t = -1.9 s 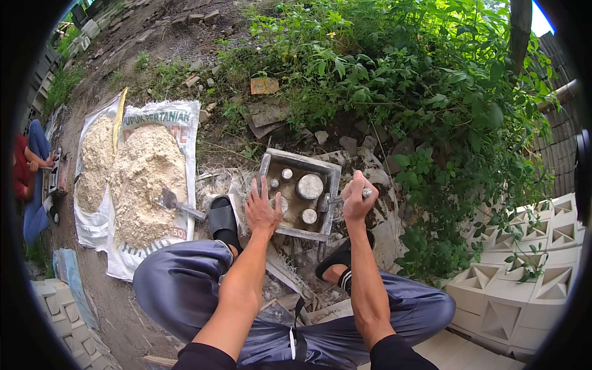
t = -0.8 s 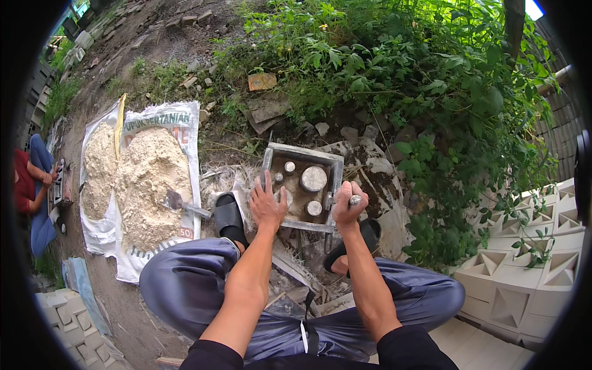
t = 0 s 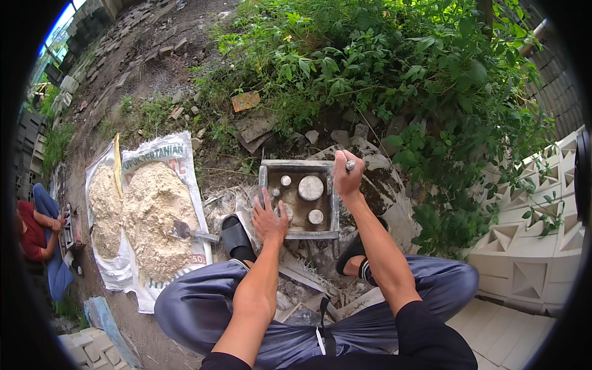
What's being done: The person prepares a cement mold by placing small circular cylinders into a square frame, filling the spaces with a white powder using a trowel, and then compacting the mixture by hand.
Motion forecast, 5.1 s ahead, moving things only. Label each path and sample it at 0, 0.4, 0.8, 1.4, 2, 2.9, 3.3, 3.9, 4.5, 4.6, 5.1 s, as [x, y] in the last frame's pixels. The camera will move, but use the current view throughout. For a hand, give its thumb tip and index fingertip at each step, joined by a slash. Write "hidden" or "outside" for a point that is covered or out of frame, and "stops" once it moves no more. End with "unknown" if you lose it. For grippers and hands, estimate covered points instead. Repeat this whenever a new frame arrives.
metal tamping rod with flat head: [345, 168] [344, 161] [341, 152] [352, 190] [347, 215] [353, 217] [350, 202] [350, 195] [355, 205] [352, 205] [345, 207]
right hand: [338, 149]/[341, 166] [338, 144]/[340, 160] [337, 134]/[339, 150] [354, 168]/[351, 186] [349, 194]/[350, 214] [358, 194]/[360, 217] [354, 178]/[356, 200] [356, 175]/[354, 192] [359, 180]/[359, 200] [354, 183]/[356, 202] [343, 193]/[346, 209]

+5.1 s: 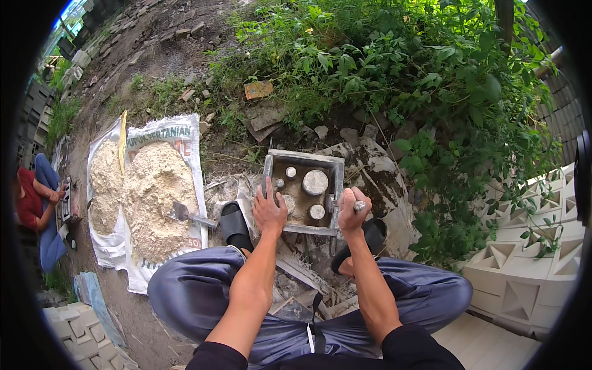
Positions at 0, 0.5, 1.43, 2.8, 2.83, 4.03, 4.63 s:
metal tamping rod with flat head: [350, 205] [349, 193] [363, 183] [360, 208] [357, 208] [351, 210] [347, 204]
right hand: [349, 191]/[350, 208] [347, 177]/[349, 194] [375, 157]/[373, 177] [370, 185]/[366, 206] [365, 189]/[361, 207] [353, 189]/[350, 209] [346, 188]/[346, 204]

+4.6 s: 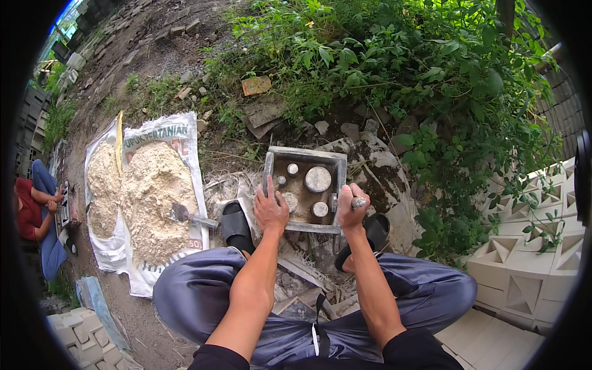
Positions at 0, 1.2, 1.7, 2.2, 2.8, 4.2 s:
metal tamping rod with flat head: [350, 202] [350, 218] [346, 214] [350, 221] [342, 204] [345, 213]
right hand: [348, 185]/[349, 201] [348, 201]/[348, 218] [347, 200]/[346, 217] [349, 202]/[348, 219] [338, 186]/[339, 202] [343, 196]/[344, 212]

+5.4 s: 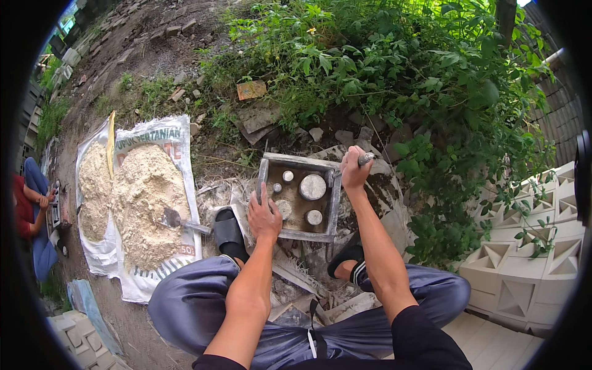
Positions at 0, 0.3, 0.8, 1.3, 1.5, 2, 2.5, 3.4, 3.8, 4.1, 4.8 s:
metal tamping rod with flat head: [353, 165] [358, 179] [345, 187] [351, 202] [358, 203] [339, 199] [334, 189] [348, 193] [336, 204] [329, 207] [364, 222]
left hand: [270, 203]/[261, 184] [267, 202]/[258, 184] [268, 202]/[259, 183] [268, 202]/[259, 183] [268, 202]/[259, 183] [269, 202]/[261, 184] [269, 202]/[259, 184] [267, 202]/[258, 184] [269, 203]/[259, 184] [269, 201]/[260, 183] [256, 202]/[247, 192]
right hand: [352, 146]/[348, 161] [354, 156]/[353, 174] [340, 169]/[339, 184] [361, 180]/[357, 197] [360, 181]/[356, 201] [334, 178]/[333, 194] [331, 171]/[332, 186] [341, 172]/[341, 190] [327, 187]/[332, 202] [323, 194]/[327, 206] [366, 200]/[368, 223]

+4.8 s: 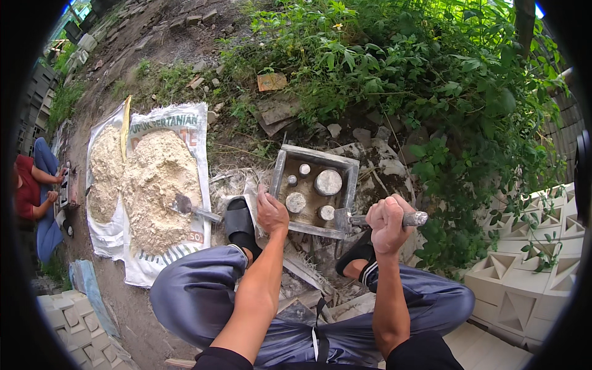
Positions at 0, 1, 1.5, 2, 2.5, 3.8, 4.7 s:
metal tamping rod with flat head: [381, 219] [339, 202] [334, 195] [348, 206] [350, 204] [342, 202] [347, 223]
left hand: [273, 193]/[265, 182] [272, 194]/[270, 197] [289, 198]/[267, 191] stops
right hand: [386, 198]/[385, 221] [344, 183]/[343, 199] [328, 178]/[330, 196] [351, 185]/[349, 204] [350, 182]/[344, 200] [333, 193]/[340, 208] [359, 207]/[355, 230]

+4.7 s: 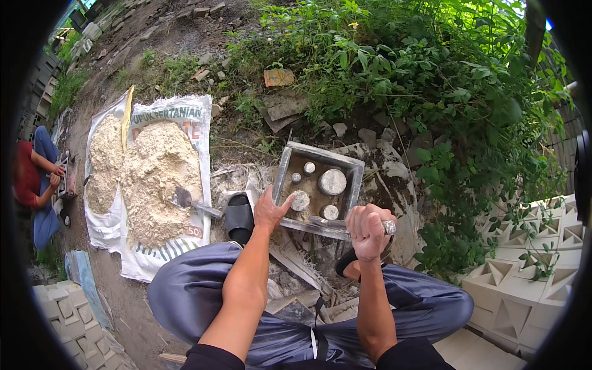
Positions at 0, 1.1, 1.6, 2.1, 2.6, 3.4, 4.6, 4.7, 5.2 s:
metal tamping rod with flat head: [355, 225] [357, 227] [353, 228] [353, 229] [335, 227] [329, 226] [310, 217] [302, 213] [309, 210]
left hand: [293, 197]/[272, 187] [295, 197]/[271, 186] [292, 196]/[273, 188] [267, 188]/[271, 191] [268, 191]/[272, 191] [270, 191]/[275, 191] [269, 191]/[276, 191] stops
right hand: [369, 209]/[362, 232] [366, 214]/[364, 233] [352, 210]/[350, 232] [340, 212]/[342, 231] [335, 215]/[337, 234] [323, 210]/[323, 229] [304, 201]/[305, 220] [294, 197]/[297, 213] [302, 193]/[303, 212]

